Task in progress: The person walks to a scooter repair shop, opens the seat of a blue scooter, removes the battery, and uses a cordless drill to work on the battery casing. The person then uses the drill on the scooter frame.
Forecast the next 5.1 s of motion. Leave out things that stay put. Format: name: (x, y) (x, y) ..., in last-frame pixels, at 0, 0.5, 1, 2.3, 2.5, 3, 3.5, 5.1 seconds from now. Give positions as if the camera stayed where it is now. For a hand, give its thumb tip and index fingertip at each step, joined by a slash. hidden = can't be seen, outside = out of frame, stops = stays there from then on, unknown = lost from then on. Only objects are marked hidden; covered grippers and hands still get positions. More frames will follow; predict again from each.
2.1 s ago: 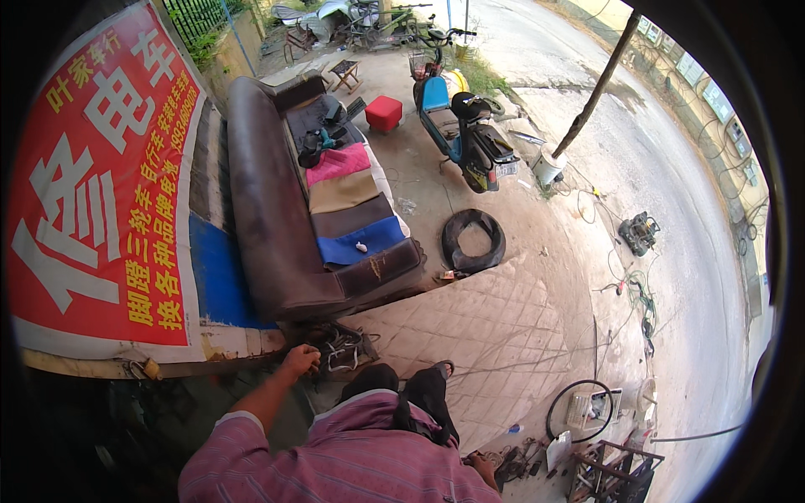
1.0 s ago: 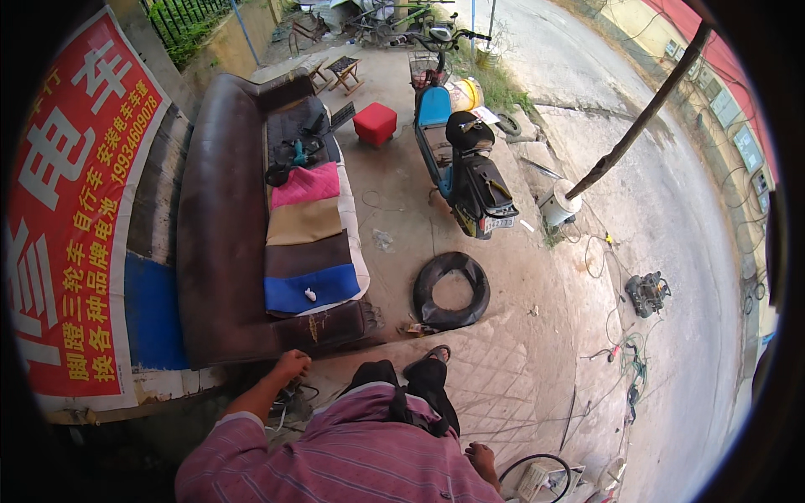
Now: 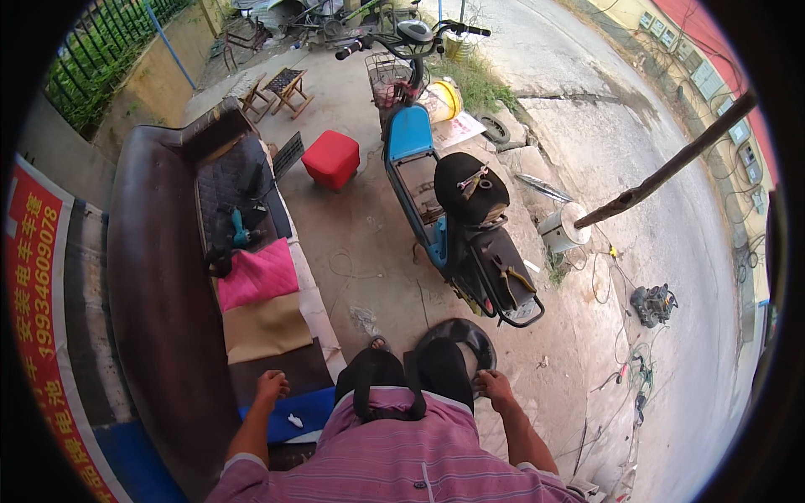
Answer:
grey scooter battery case: (419, 184) (419, 184) (419, 184) (419, 184) (419, 184) (423, 188) (422, 191) (371, 186)
left hand: (281, 372)/(282, 372) (280, 365)/(282, 368) (260, 255)/(260, 262) (435, 211)/(433, 212) (434, 205)/(432, 206) (429, 198)/(425, 194) (430, 194)/(422, 194) (378, 187)/(368, 187)
right hand: (481, 372)/(477, 374) (453, 230)/(451, 236) (410, 198)/(407, 206) (485, 179)/(493, 179) (485, 177)/(492, 179) stops

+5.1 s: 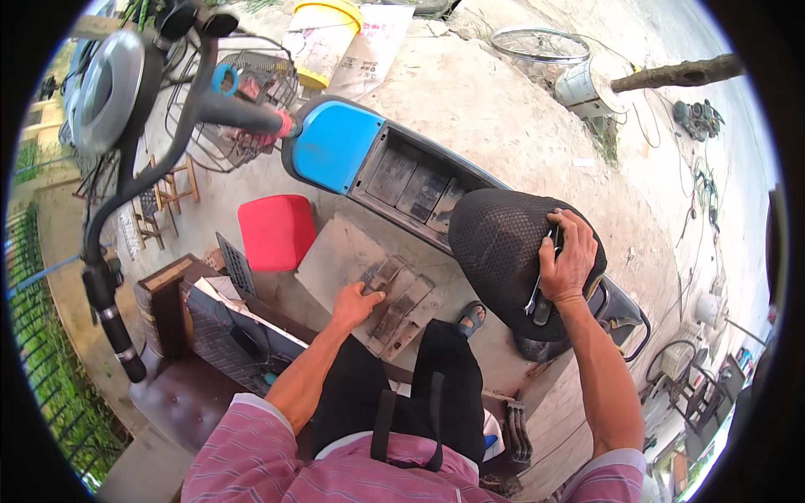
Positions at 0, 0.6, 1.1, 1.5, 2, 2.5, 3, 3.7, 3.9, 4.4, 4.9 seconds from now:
grey scooter battery case: (369, 284) (399, 289) (406, 280) (383, 286) (406, 283) stops
dusty plastic battery spacer: (445, 211) (445, 211) (445, 211) (445, 211) (445, 211) (445, 211) (445, 211) (446, 222) (442, 228) (368, 278) (381, 306)
left hand: (381, 291)/(370, 296) (409, 294)/(403, 298) (418, 287)/(411, 290) (387, 292)/(378, 284) (380, 318)/(377, 305) (391, 287)/(390, 278) (457, 189)/(455, 177) (463, 198)/(468, 182) (444, 194)/(446, 177) (340, 250)/(336, 236) (390, 213)/(386, 204)
right hand: (549, 244)/(556, 219) (575, 232)/(576, 207) (584, 205)/(584, 178) (575, 214)/(579, 186) (403, 380)/(405, 363) (374, 352)/(376, 339) (375, 362)/(376, 351) (388, 361)/(388, 352) stops

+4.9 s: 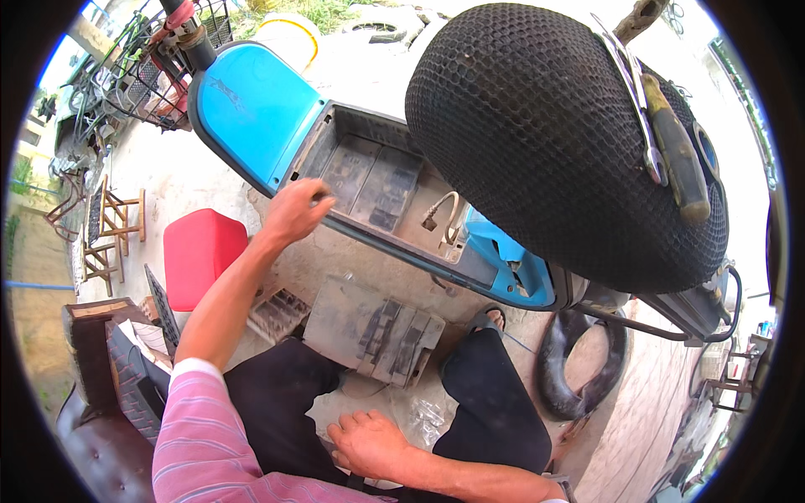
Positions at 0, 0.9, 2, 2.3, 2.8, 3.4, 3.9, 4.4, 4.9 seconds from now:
dusty plastic battery spacer: (386, 189) (388, 197) (374, 154) (267, 252) (282, 300) stops
ribbed plastic battery spacer: (347, 171) (347, 171) (347, 171) (347, 171) (347, 171) (352, 161) (329, 151) (252, 192) (277, 292)
left hand: (331, 203)/(325, 195) (412, 174)/(391, 152) (388, 163)/(361, 109) (280, 261)/(255, 205) (338, 183)/(324, 161) (345, 187)/(339, 147) (314, 178)/(330, 145) (222, 219)/(219, 190) (198, 353)/(197, 346)

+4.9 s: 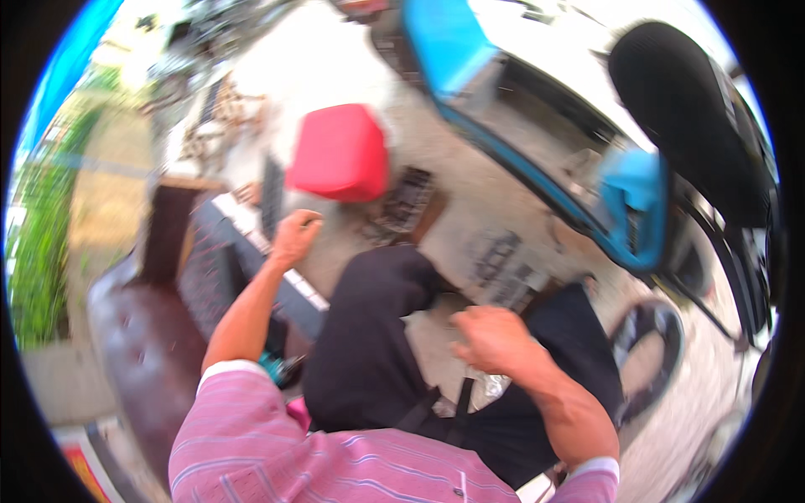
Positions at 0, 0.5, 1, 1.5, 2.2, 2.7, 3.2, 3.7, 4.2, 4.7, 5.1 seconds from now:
teal cordless drill: (273, 368) (273, 368) (259, 351) (248, 369) (460, 376) (510, 362) (533, 352) (532, 350) (545, 353) (553, 357) (560, 359)
left hand: (318, 224)/(318, 218) (229, 347)/(230, 345) (298, 379)/(286, 354) (231, 361)/(226, 348) (465, 340)/(465, 340) (484, 290)/(471, 294) (496, 303)/(486, 290) (498, 308)/(492, 292) (498, 301)/(489, 292) (494, 305)/(487, 295) (496, 310)/(487, 300)
right hand: (459, 347)/(468, 327) (472, 334)/(478, 319) (463, 362)/(471, 345) (467, 383)/(475, 366) (435, 405)/(459, 369) (486, 363)/(487, 354) (509, 354)/(507, 349) (513, 358)/(501, 342) (538, 362)/(513, 349) (544, 369)/(518, 352) (546, 369)/(525, 350)

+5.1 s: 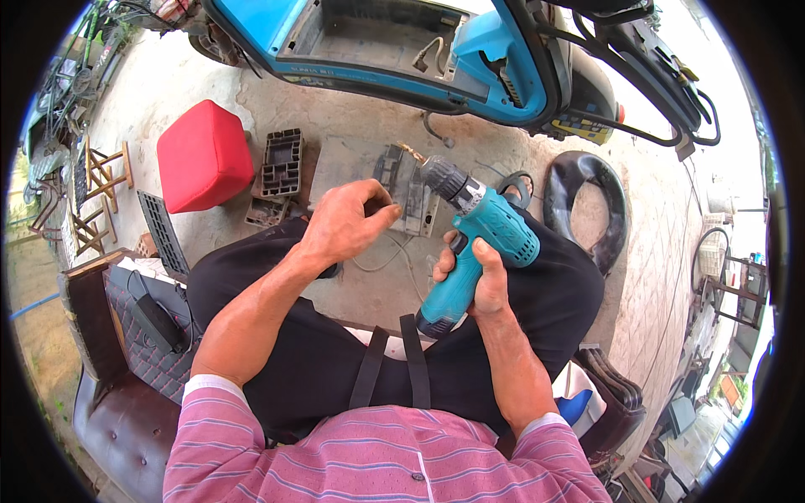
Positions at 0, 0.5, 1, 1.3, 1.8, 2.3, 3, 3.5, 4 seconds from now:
teal cordless drill: (492, 226) (414, 235) (393, 241) (393, 239) (393, 238) (498, 220) (492, 222) (480, 211) (471, 204)
left hand: (393, 210)/(382, 206) (399, 202)/(414, 209) (396, 204)/(402, 214) (398, 203)/(400, 215) (399, 193)/(404, 215) (388, 180)/(389, 189) (413, 213)/(404, 212) (432, 300)/(427, 277) (424, 295)/(420, 269)
right hand: (480, 239)/(449, 235) (429, 264)/(448, 215) (414, 272)/(427, 234) (414, 273)/(425, 235) (404, 269)/(422, 231) (468, 253)/(464, 223) (461, 257)/(461, 230) (457, 230)/(458, 225) (451, 221)/(454, 223)

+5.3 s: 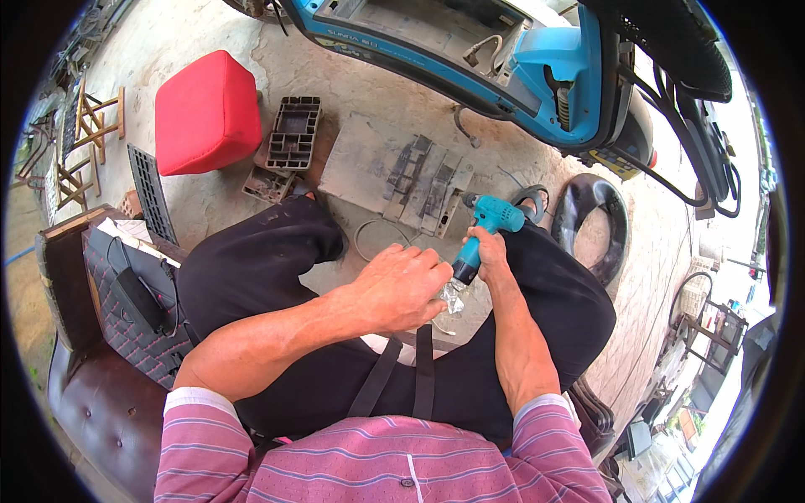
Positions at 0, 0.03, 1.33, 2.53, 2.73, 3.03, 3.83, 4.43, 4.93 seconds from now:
right hand: (470, 230)/(471, 230) (470, 230)/(471, 230) (472, 228)/(475, 230) (483, 232)/(490, 224) (483, 230)/(487, 224) (487, 215)/(490, 219) (475, 226)/(480, 230) stops

